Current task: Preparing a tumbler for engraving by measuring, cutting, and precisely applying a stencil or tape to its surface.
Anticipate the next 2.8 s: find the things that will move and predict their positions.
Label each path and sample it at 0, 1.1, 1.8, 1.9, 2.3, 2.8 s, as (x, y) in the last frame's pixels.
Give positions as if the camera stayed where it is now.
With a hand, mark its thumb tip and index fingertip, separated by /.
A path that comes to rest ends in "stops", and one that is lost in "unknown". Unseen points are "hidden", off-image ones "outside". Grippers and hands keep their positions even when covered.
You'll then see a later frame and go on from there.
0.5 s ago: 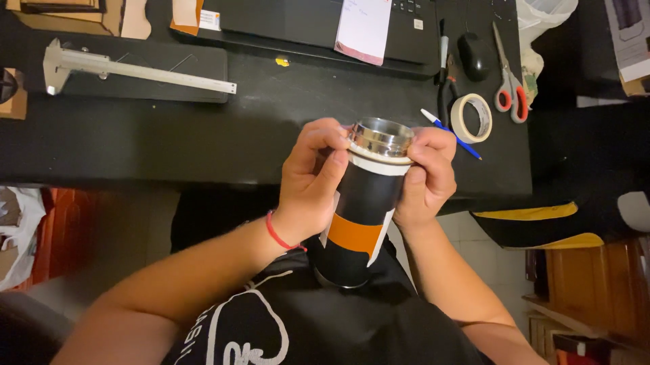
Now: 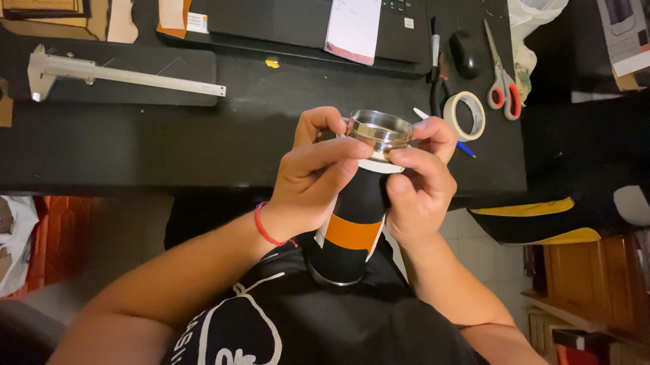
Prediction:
left hand: (352, 160)/(367, 152) (336, 153)/(331, 113) (360, 180)/(376, 141) (369, 193)/(364, 143) (363, 188)/(373, 132) (383, 223)/(378, 148)
right hand: (393, 174)/(392, 156) (402, 158)/(417, 151) (406, 197)/(394, 164) (407, 218)/(380, 178) (364, 253)/(364, 178) (416, 220)/(400, 176)

